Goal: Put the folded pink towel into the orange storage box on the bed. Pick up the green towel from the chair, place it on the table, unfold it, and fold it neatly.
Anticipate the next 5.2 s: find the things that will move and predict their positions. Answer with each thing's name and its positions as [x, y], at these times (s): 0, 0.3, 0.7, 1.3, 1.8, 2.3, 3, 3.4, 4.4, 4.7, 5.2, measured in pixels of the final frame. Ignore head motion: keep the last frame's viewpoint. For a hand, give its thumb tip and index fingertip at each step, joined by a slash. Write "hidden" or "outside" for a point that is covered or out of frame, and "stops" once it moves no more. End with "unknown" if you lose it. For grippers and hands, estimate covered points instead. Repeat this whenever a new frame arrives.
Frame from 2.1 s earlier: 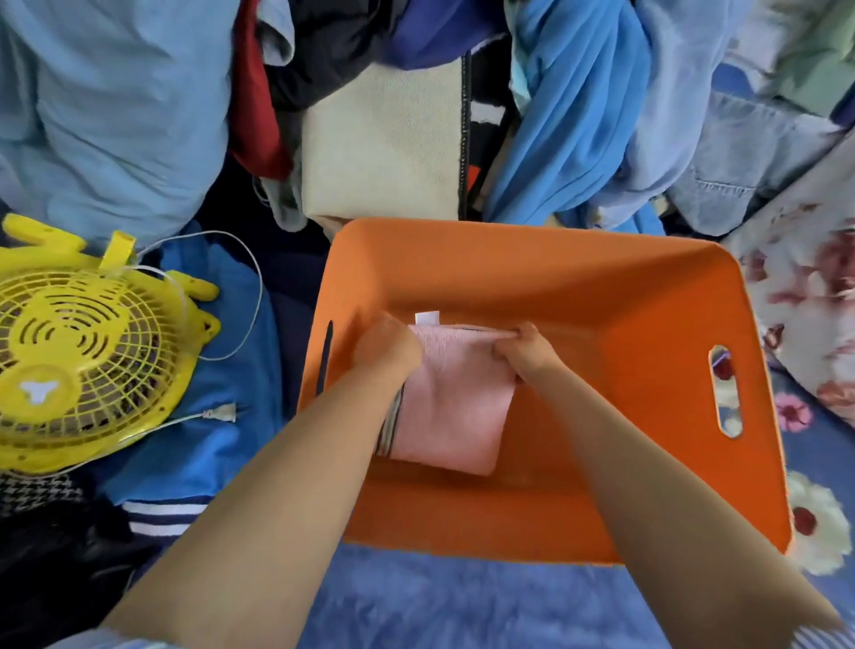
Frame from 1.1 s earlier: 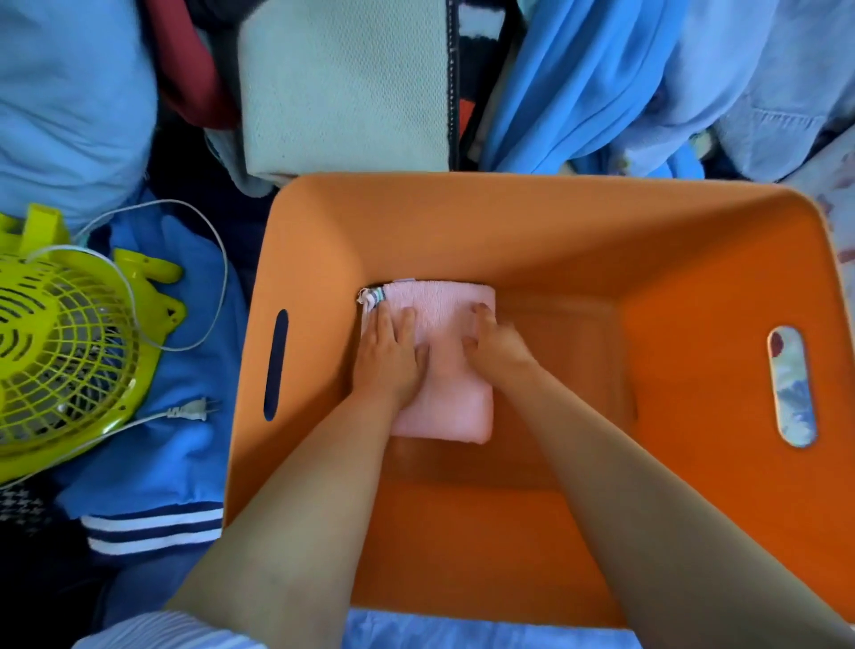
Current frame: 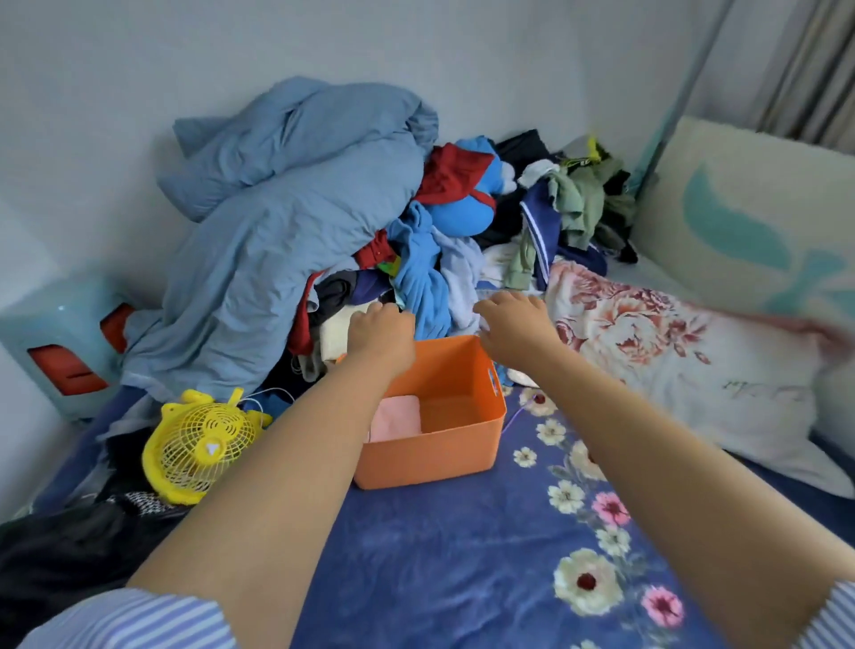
left hand: [399, 331]/[399, 321] [534, 446]/[538, 410] unknown
right hand: [486, 324]/[477, 307] [657, 466]/[641, 415] unknown

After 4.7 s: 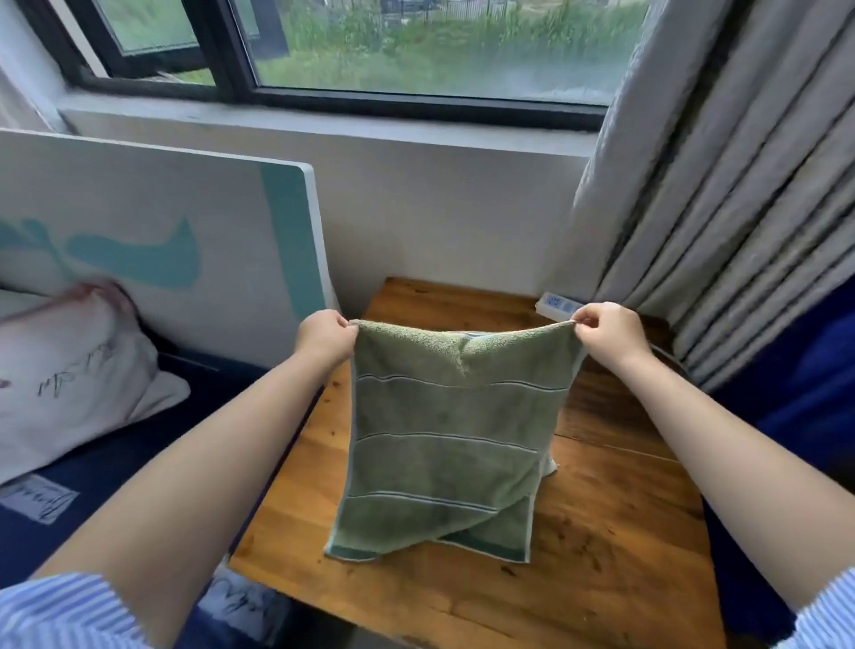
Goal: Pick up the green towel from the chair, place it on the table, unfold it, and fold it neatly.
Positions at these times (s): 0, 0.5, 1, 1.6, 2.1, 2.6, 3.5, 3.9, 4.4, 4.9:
green striped towel: [452, 435] [453, 293] [435, 484] [435, 484] [445, 482] [442, 466] [431, 478] [434, 468] [433, 459] [433, 483]
left hand: [347, 325]/[354, 338] [376, 271]/[380, 278] [334, 500]/[318, 502] [382, 417]/[375, 419] [412, 388]/[415, 388] [404, 379]/[401, 383] [370, 370]/[366, 373] [376, 369]/[371, 372] [382, 357]/[378, 359] [396, 358]/[410, 363]
right hand: [581, 324]/[570, 320] [537, 267]/[529, 266] [516, 570]/[513, 578] [509, 446]/[505, 453] [534, 419]/[526, 402] [514, 394]/[514, 397] [480, 443]/[477, 437] [496, 419]/[492, 423] [501, 388]/[497, 396] [515, 508]/[498, 487]

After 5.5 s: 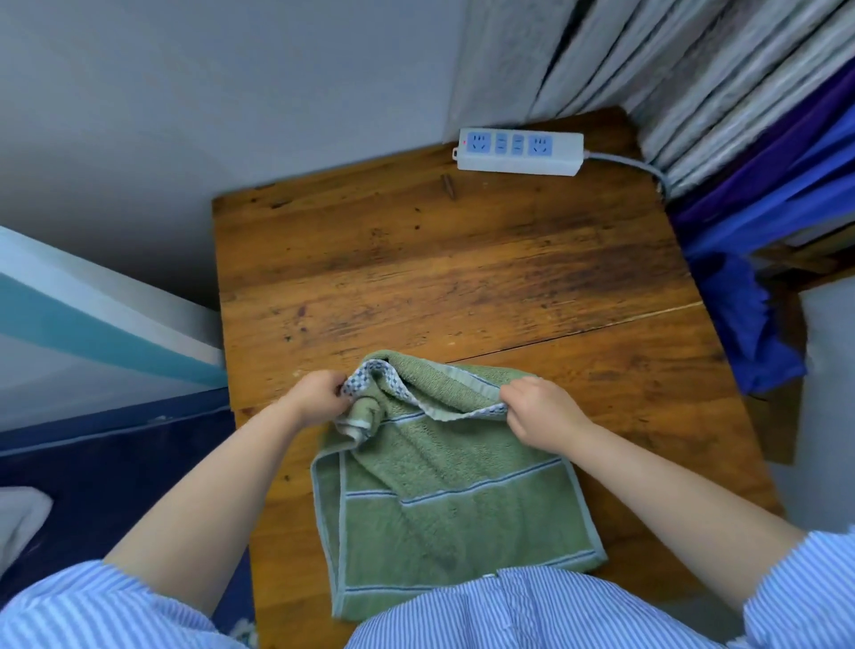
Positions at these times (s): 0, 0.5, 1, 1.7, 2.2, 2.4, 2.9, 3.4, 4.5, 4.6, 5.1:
green striped towel: [452, 484] [456, 488] [438, 515] [285, 434] [377, 357] [396, 399] [390, 350] [450, 512] [434, 375] stops
left hand: [349, 397]/[343, 403] [372, 424]/[367, 434] [248, 426]/[237, 423] outside unknown
right hand: [509, 399]/[503, 400] [529, 401]/[520, 399] [554, 354]/[540, 349] [725, 162]/[676, 126] outside outside [730, 203]/[680, 200] [653, 351]/[619, 331] [506, 224]/[496, 215] [503, 224]/[499, 212] [531, 330]/[536, 303]

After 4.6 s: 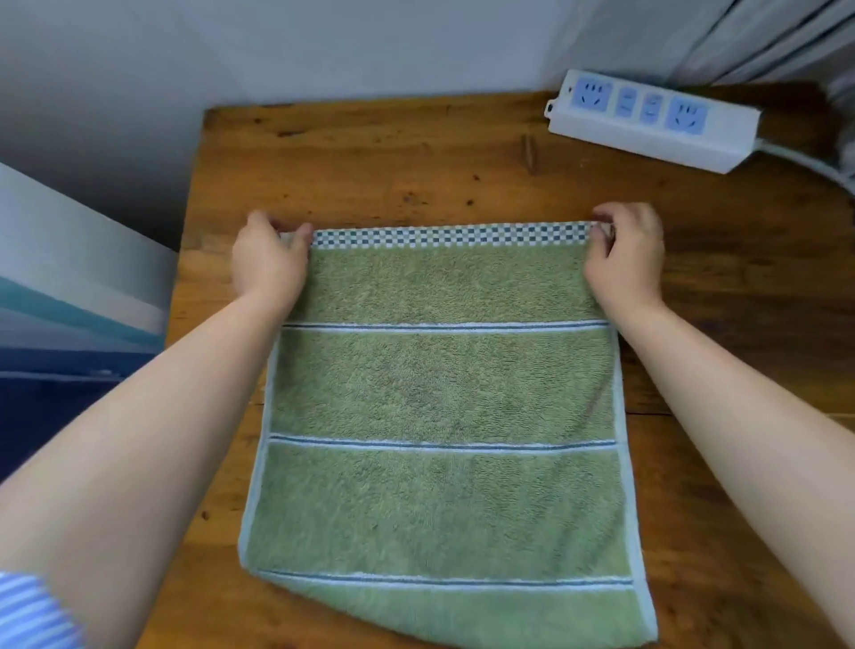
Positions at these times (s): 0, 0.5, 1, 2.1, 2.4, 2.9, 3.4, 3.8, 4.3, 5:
green striped towel: [446, 415] [448, 416] [434, 462] [423, 491] [423, 491] [417, 502] outside outside [403, 571] [417, 528]
left hand: [299, 220]/[271, 222] [277, 384]/[272, 388] [273, 574]/[280, 546] [337, 622]/[308, 544] outside/[311, 621] outside outside outside/[256, 634] [226, 496]/[232, 502] [273, 438]/[264, 429]
right hand: [602, 224]/[598, 205] [611, 393]/[627, 353] [632, 621]/[638, 590] outside/[647, 604] outside/[547, 634] outside outside outside [587, 533]/[595, 568] [583, 479]/[588, 468]

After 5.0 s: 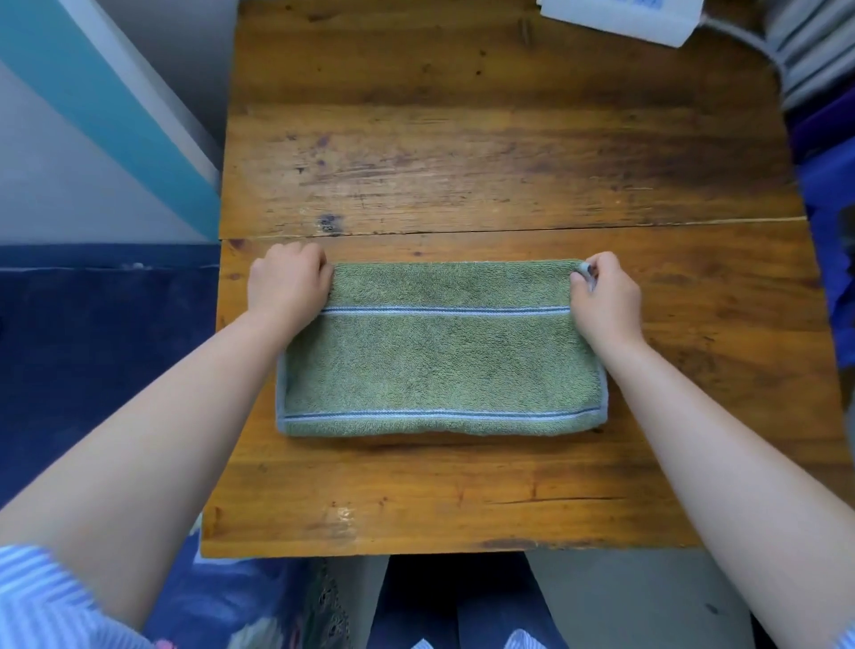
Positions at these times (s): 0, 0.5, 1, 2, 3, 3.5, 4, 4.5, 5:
green striped towel: [444, 348] [439, 347] [439, 347] [434, 330] [571, 326] [578, 347] [542, 384] stops
left hand: [326, 257]/[314, 259] [375, 334]/[364, 297] [369, 374]/[334, 333] [494, 339]/[510, 283] [599, 193]/[609, 176] [538, 225]/[550, 212] [401, 401]/[431, 390] [451, 415]/[442, 392] [545, 371]/[537, 308]
right hand: [579, 271]/[582, 269] [474, 346]/[488, 294] [538, 378]/[558, 334] [572, 408]/[592, 393] [713, 248]/[734, 230] [715, 311]/[711, 296] [581, 501]/[568, 485] [608, 488]/[590, 452] [641, 401]/[624, 360]

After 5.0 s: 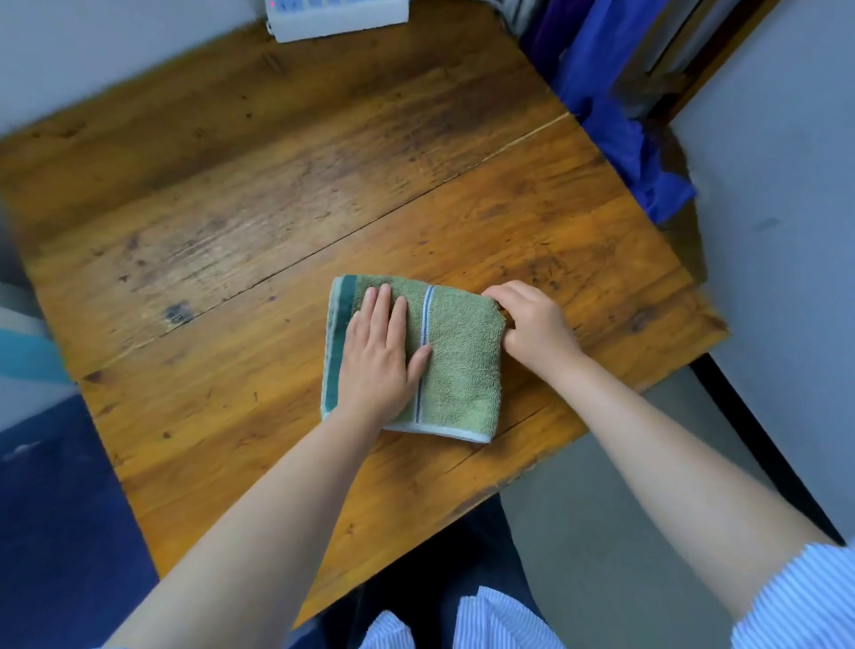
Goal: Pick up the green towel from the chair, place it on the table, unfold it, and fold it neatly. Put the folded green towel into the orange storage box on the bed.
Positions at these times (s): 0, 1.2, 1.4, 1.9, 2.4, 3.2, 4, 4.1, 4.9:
green striped towel: [414, 357] [414, 357] [414, 357] [408, 375] outside hidden hidden hidden outside
left hand: [426, 341]/[394, 292] [400, 320]/[380, 276] [387, 316]/[384, 262] [338, 356]/[328, 336] outside unknown
right hand: [512, 322]/[485, 297] [479, 312]/[497, 272] [467, 315]/[479, 260] [449, 329]/[436, 302] outside unknown

